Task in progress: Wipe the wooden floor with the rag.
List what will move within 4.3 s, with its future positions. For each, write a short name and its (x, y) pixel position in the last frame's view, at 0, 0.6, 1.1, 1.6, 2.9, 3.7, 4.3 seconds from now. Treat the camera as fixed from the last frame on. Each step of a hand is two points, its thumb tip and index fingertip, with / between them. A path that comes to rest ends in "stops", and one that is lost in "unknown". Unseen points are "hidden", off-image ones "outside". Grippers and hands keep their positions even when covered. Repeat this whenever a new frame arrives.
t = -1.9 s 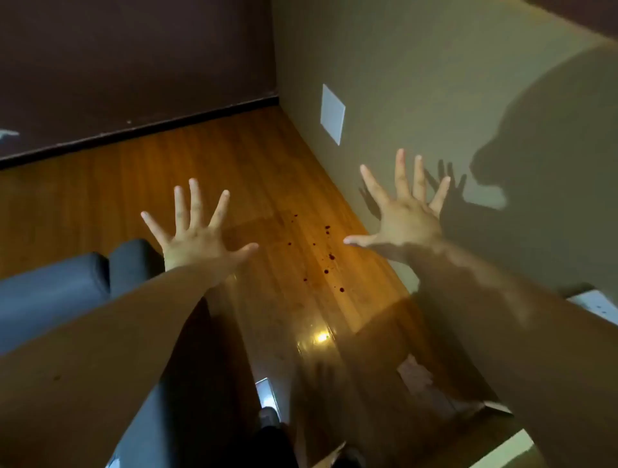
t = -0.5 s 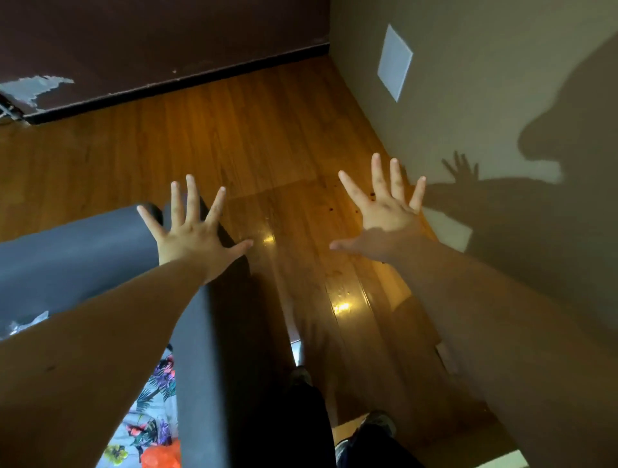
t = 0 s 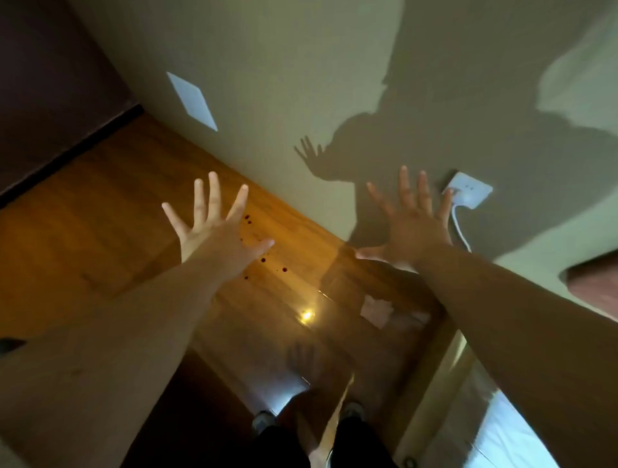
pink patterned rag: (377, 311) (377, 311) (377, 311) (377, 311) (430, 312) (411, 296) (421, 305)
left hand: (275, 234)/(242, 181) (429, 223)/(427, 166) (398, 268)/(399, 231) (368, 293)/(373, 276) stops
right hand: (353, 252)/(373, 177) (476, 271)/(535, 222) (419, 293)/(453, 265) (374, 310)/(393, 295) (424, 306)/(437, 304) (400, 295)/(409, 288) (410, 299)/(422, 294)

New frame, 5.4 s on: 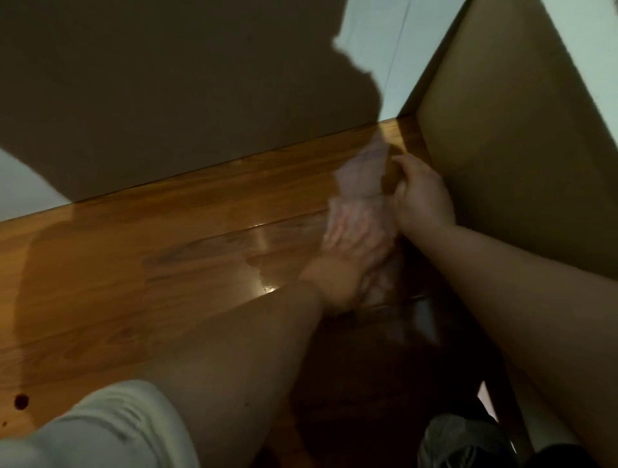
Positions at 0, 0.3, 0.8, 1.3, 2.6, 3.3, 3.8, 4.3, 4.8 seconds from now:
pink patterned rag: (361, 230) (360, 216) (347, 213) (322, 274) (413, 438) (356, 393) (349, 313) (293, 400) (270, 450)
left hand: (374, 271)/(394, 236) (359, 235)/(363, 198) (346, 237)/(347, 200) (325, 303)/(327, 263) (399, 430)/(403, 403) (263, 371)/(251, 292) (262, 368)/(252, 294) (203, 365)/(178, 311) (191, 381)/(137, 350)
right hand: (403, 179)/(394, 155) (406, 161)/(393, 134) (422, 172)/(412, 147) (408, 200)/(398, 181) (404, 268)/(395, 260) (359, 431)/(338, 392) (336, 330)/(321, 302) (304, 422)/(273, 394) (284, 451)/(265, 447)

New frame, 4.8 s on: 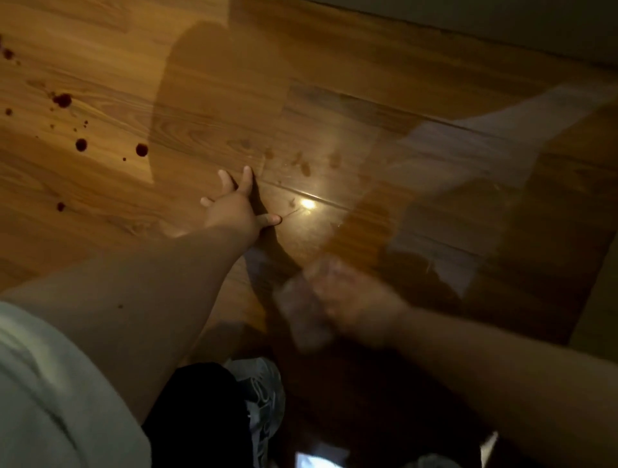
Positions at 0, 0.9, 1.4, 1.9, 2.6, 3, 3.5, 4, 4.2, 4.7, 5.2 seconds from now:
pink patterned rag: (314, 302) (418, 212) (483, 156) (422, 153) (517, 197) (513, 362) outside outside outside outside outside
left hand: (277, 216)/(247, 165) (279, 214)/(247, 162) (277, 215)/(260, 159) (311, 234)/(341, 161) (394, 181)/(449, 119) (428, 236)/(497, 199) (412, 317)/(509, 315) (426, 350)/(513, 357) (412, 382)/(493, 400) (410, 418)/(486, 441) (409, 462)/outside

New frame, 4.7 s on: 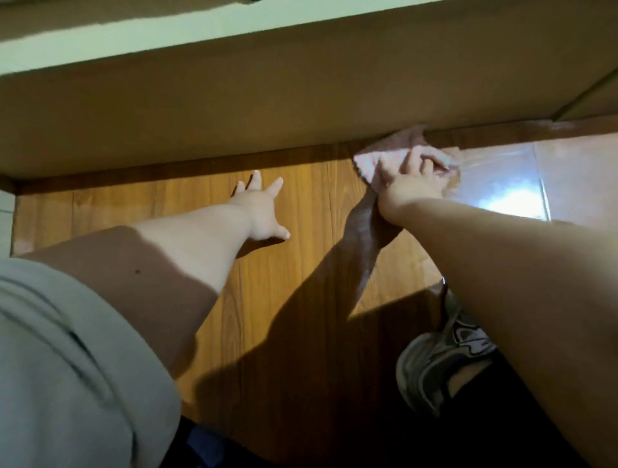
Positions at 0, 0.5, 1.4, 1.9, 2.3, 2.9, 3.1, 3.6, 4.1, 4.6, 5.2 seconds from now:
pink patterned rag: (404, 162) (469, 150) (449, 179) (474, 225) (404, 238) (460, 218) (484, 247) (536, 279) (564, 326) (529, 307) (424, 429)
left hand: (288, 232)/(277, 174) (326, 215)/(297, 159) (313, 263)/(323, 197) (322, 288)/(329, 215) (320, 287)/(329, 214) (317, 286)/(328, 213) (316, 286)/(326, 216) (319, 282)/(324, 224) (316, 272)/(326, 223) (317, 267)/(324, 226) (401, 452)/(436, 435)
right hand: (384, 185)/(385, 151) (432, 166)/(447, 146) (429, 202)/(448, 167) (463, 258)/(472, 222) (401, 265)/(390, 242) (449, 234)/(441, 225) (460, 264)/(479, 232) (503, 296)/(535, 265) (520, 330)/(566, 307) (495, 317)/(519, 285) (526, 303)/(531, 273)

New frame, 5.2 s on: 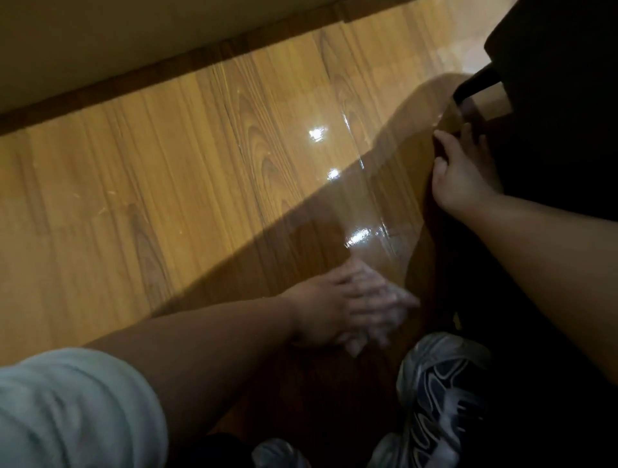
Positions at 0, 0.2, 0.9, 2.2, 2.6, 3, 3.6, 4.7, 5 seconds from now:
pink patterned rag: (373, 305) (338, 223) (386, 212) (364, 177) (213, 198) (173, 233) (22, 291) (19, 322) outside
left hand: (355, 331)/(386, 307) (344, 238)/(357, 209) (372, 225)/(395, 193) (215, 177)/(203, 147) (80, 282)/(29, 271) (59, 341)/(7, 306) (69, 403)/(10, 391) (139, 406)/outside (98, 417)/outside
right hand: (438, 157)/(438, 130) (451, 152)/(449, 122) (410, 183)/(415, 151) (342, 184)/(338, 150) (200, 215)/(165, 196) (186, 246)/(144, 205) (16, 284)/(6, 288) (50, 327)/(20, 354) (12, 360)/outside

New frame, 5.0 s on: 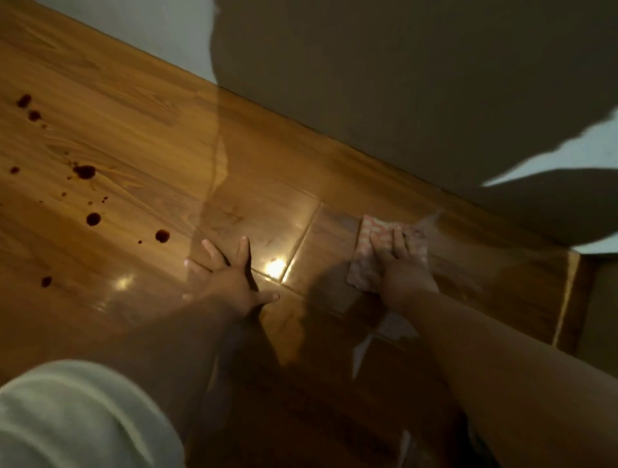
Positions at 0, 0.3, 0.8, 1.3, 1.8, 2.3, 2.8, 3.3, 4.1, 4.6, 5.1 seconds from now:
pink patterned rag: (388, 256) (313, 219) (320, 219) (344, 206) (334, 174) (317, 162) (265, 183) (240, 170) (262, 309) (139, 284) (141, 260)
left hand: (282, 293)/(243, 233) (280, 289)/(244, 234) (252, 251)/(219, 217) (250, 255)/(217, 226) (246, 258)/(210, 224) (249, 262)/(206, 215) (250, 260)/(205, 216) (248, 260)/(208, 217) (201, 272)/(173, 244) (165, 273)/(139, 252) (170, 259)/(143, 234)
right hand: (369, 266)/(373, 231) (302, 236)/(290, 208) (320, 232)/(298, 208) (336, 229)/(320, 200) (322, 187)/(315, 160) (301, 178)/(298, 147) (263, 199)/(243, 168) (244, 179)/(218, 164) (276, 321)/(255, 318) (283, 211)/(288, 183) (280, 210)/(287, 180)

